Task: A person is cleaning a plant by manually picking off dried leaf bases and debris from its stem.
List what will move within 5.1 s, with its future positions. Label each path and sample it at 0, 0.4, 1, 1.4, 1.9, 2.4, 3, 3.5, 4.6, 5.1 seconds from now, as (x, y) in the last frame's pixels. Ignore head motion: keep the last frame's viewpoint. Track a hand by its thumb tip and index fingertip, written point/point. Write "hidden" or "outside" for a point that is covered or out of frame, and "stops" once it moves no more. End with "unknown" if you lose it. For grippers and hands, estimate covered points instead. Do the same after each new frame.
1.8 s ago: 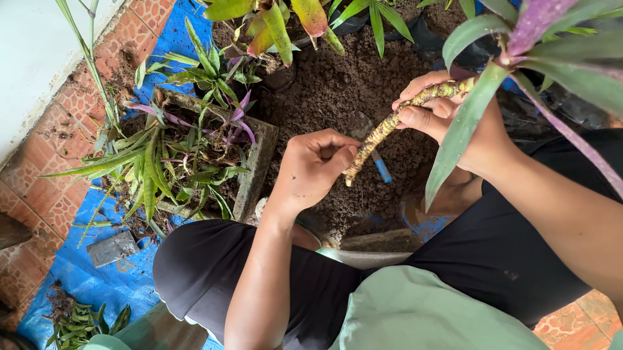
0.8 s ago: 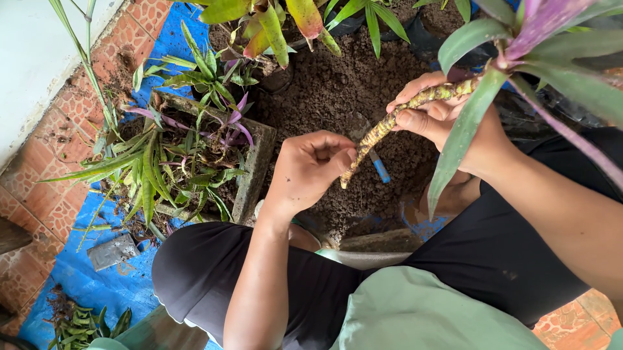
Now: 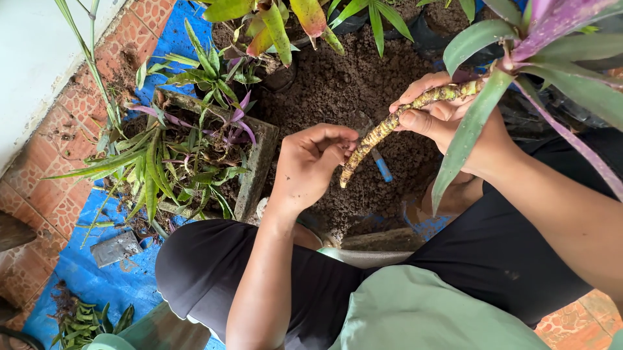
purple and green leafy plant with a long stem: (503, 68) (492, 75) (492, 81) (498, 74) (492, 79) (439, 53) (441, 48) (442, 45) (431, 50) (448, 75)
left hand: (340, 151)/(355, 137) (358, 151)/(362, 154) (357, 152)/(364, 146) (271, 140)/(285, 119) (378, 154)/(368, 132) (375, 132)/(363, 121) (381, 133)/(372, 122) (358, 132)/(366, 123) (356, 138)/(366, 138) (368, 143)/(367, 136)
right hand: (410, 123)/(413, 99) (399, 132)/(402, 111) (398, 132)/(400, 114) (404, 131)/(405, 106) (393, 138)/(392, 105) (383, 120)/(382, 112) (380, 124)/(380, 116) (380, 128)/(381, 115) (377, 135)/(379, 123) (371, 138)/(388, 124)

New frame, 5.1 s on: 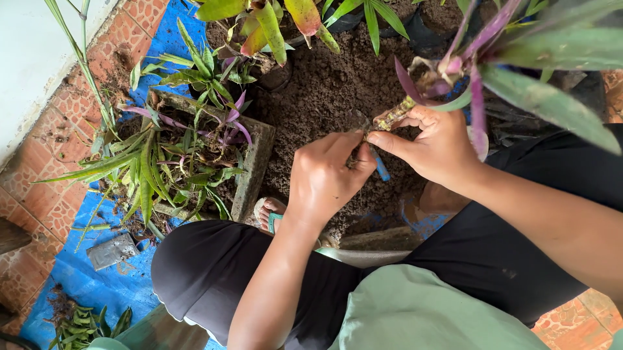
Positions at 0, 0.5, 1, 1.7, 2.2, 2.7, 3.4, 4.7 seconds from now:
purple and green leafy plant with a long stem: (444, 72) (432, 42) (416, 32) (405, 43) (411, 40) (412, 44) (399, 55) (404, 53)
left hand: (364, 141)/(363, 134) (349, 135)/(359, 135) (357, 137)/(359, 128) (351, 140)/(362, 138) (352, 138)/(357, 133) (363, 137)/(363, 128) (362, 133)/(366, 138) (361, 140)/(364, 132)
right hand: (367, 137)/(385, 122) (377, 127)/(380, 118) (383, 126)/(377, 107) (383, 134)/(374, 119) (383, 131)/(375, 115) (380, 126)/(374, 114) (380, 136)/(373, 123) (383, 133)/(373, 111)

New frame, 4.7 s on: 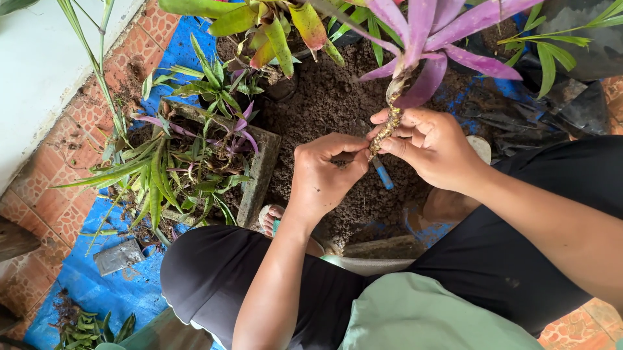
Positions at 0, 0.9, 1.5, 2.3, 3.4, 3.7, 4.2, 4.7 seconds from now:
purple and green leafy plant with a long stem: (405, 68) (399, 79) (405, 88) (431, 98) (426, 104) (428, 105) (439, 96) (456, 99)
left hand: (364, 150)/(368, 142) (368, 149)/(373, 147) (361, 153)/(365, 143) (377, 151)/(370, 138) (369, 152)/(371, 150) (367, 149)/(371, 147) (380, 162)/(367, 146) (377, 146)/(361, 134)
right hand: (386, 143)/(376, 121) (387, 147)/(378, 130) (388, 151)/(377, 134) (386, 138)/(385, 118) (384, 148)/(383, 130) (384, 147)/(391, 138) (382, 146)/(379, 128) (381, 133)/(382, 115)

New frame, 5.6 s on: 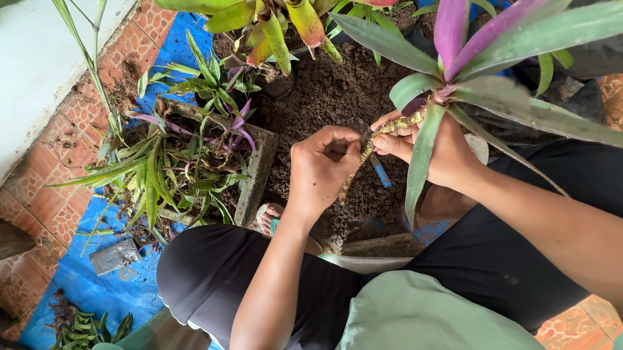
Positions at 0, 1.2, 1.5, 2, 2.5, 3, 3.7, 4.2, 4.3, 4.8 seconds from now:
purple and green leafy plant with a long stem: (443, 94) (441, 98) (450, 91) (445, 92) (445, 89) (439, 96) (444, 99) (450, 97) (452, 98) (436, 69)
left hand: (354, 146)/(360, 140) (362, 149)/(368, 150) (354, 147)/(365, 144) (359, 156)/(364, 147) (354, 144)/(367, 143) (361, 156)/(367, 153) (361, 158)/(367, 156) (362, 157)/(365, 149) (368, 162)/(367, 148) (379, 154)/(367, 133)
right hand: (382, 143)/(386, 124) (376, 151)/(373, 134) (389, 146)/(393, 114) (374, 147)/(387, 109) (378, 142)/(379, 121) (383, 144)/(379, 128) (388, 149)/(382, 133) (383, 146)/(381, 131) (385, 145)/(380, 127) (390, 123)/(381, 114)

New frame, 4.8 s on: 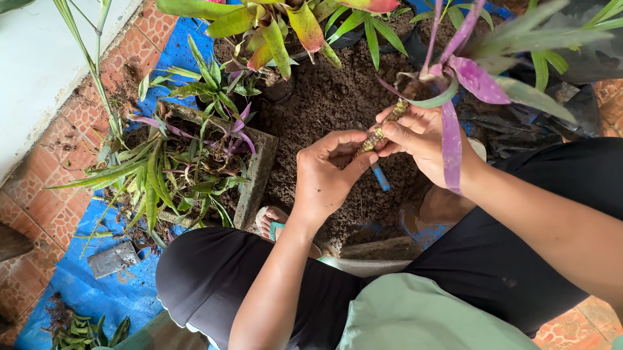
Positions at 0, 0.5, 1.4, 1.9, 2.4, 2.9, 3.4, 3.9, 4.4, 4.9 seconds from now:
purple and green leafy plant with a long stem: (432, 75) (425, 82) (412, 93) (407, 96) (417, 83) (409, 87) (419, 80) (411, 87) stops
left hand: (377, 157)/(365, 137) (371, 149)/(362, 136) (359, 146)/(367, 148) (358, 150)/(366, 154) (348, 150)/(359, 139) (360, 149)/(365, 149) (369, 149)/(366, 144) (361, 150)/(365, 156) (289, 139)/(295, 138) (379, 154)/(369, 133)
right hand: (388, 127)/(379, 119) (381, 136)/(378, 127) (376, 147)/(380, 135) (379, 152)/(377, 144) (381, 137)/(386, 127) (382, 145)/(381, 128) (383, 137)/(378, 121) (385, 144)/(385, 125) (389, 140)/(390, 120) (381, 141)/(379, 123)

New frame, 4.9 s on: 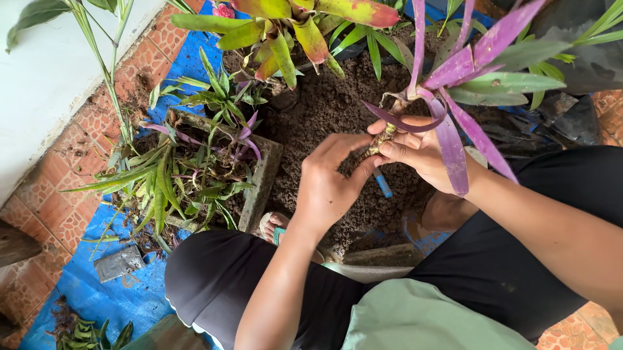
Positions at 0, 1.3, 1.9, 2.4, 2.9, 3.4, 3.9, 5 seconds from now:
purple and green leafy plant with a long stem: (413, 93) (395, 103) (393, 107) (398, 98) (397, 104) (393, 107) (395, 101) (396, 113)
left hand: (379, 159)/(370, 139) (371, 152)/(370, 144) (364, 149)/(366, 149) (362, 148)/(362, 143) (368, 148)/(370, 145) (364, 150)/(370, 151) (376, 156)/(366, 138) (381, 146)/(373, 146)
right hand: (382, 147)/(380, 130) (375, 145)/(377, 140) (376, 148)/(377, 143) (379, 142)/(382, 137) (378, 145)/(379, 142) (380, 148)/(381, 144) (379, 142)/(378, 139) (378, 144)/(380, 136)

